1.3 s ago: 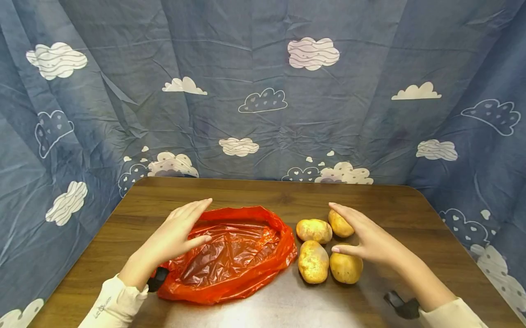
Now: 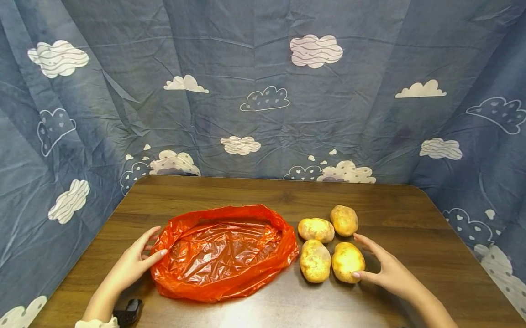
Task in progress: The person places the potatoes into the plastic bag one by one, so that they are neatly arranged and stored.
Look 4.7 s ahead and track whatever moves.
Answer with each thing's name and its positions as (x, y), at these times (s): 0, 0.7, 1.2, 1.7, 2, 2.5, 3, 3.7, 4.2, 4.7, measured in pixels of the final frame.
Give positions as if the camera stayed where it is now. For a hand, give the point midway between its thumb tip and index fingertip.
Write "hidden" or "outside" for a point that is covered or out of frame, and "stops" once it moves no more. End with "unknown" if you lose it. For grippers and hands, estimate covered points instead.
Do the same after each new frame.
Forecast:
yellow potato: (348, 262) (348, 262) (350, 253) (338, 239) (322, 232) (290, 227) (259, 230) (218, 238) (197, 246) (188, 253)
left hand: (173, 238) (176, 245) stops
right hand: (359, 251) (357, 257) (359, 248) (348, 236) (332, 229) (300, 224) (267, 228) (229, 235) (206, 242) (196, 248)

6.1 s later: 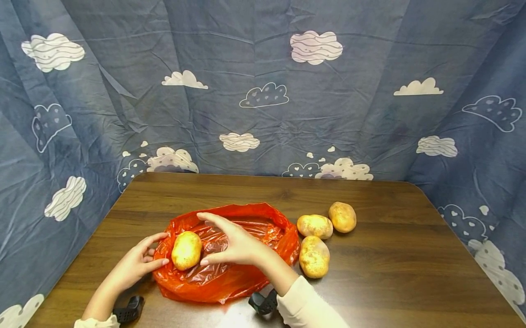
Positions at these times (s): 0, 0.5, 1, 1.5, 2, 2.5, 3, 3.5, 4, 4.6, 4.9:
yellow potato: (314, 257) (314, 257) (314, 257) (314, 257) (314, 257) (314, 257) (315, 257) (315, 256) (311, 253) (294, 242) (281, 236)
right hand: (209, 236) (236, 230) (269, 225) (293, 230) (311, 240) (320, 248) (321, 252) (321, 251) (319, 247) (303, 238) (290, 232)

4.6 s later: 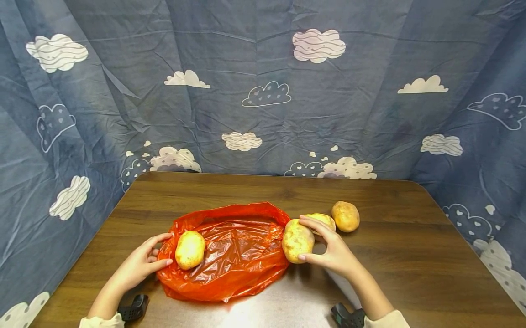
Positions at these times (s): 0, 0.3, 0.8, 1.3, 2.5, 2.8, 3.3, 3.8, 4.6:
yellow potato: (298, 241) (284, 235) (264, 231) (243, 235) (219, 248) stops
right hand: (306, 237) (293, 232) (272, 228) (250, 231) (223, 242) (224, 241) (229, 234) (245, 225) (298, 207)

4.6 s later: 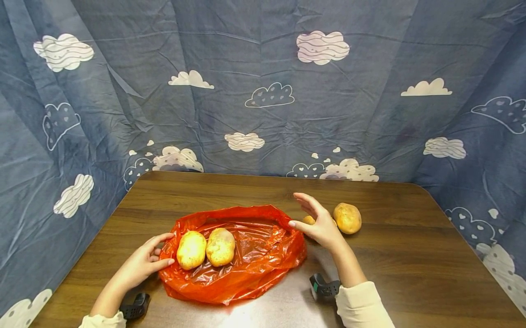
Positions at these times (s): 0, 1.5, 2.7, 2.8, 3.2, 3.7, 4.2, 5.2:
yellow potato: (347, 218) (358, 216) (338, 206) (334, 206) (320, 206) (297, 210) (272, 219) (249, 239)
right hand: (300, 208) (362, 211) (342, 206) (340, 206) (327, 208) (303, 214) (278, 221) (252, 239)

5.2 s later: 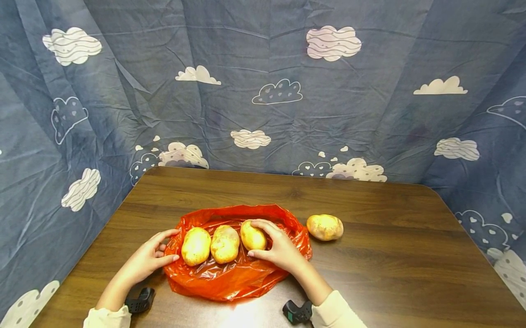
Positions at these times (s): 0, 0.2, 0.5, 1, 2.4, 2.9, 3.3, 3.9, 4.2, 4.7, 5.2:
yellow potato: (325, 227) (325, 227) (325, 227) (325, 227) (325, 227) (325, 227) (325, 228) (325, 225) (325, 224) (323, 221) (313, 218)
right hand: (257, 237) (256, 238) (258, 235) (264, 226) (318, 218) (330, 220) (334, 222) (334, 224) (334, 223) (332, 220) (323, 219)

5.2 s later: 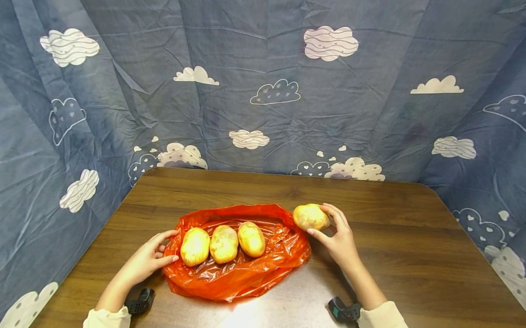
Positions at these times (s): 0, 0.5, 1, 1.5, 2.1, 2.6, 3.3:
yellow potato: (311, 217) (292, 218) (273, 222) (279, 226) (280, 233) stops
right hand: (321, 218) (303, 218) (284, 222) (287, 225) (291, 227) (298, 228) (302, 253)

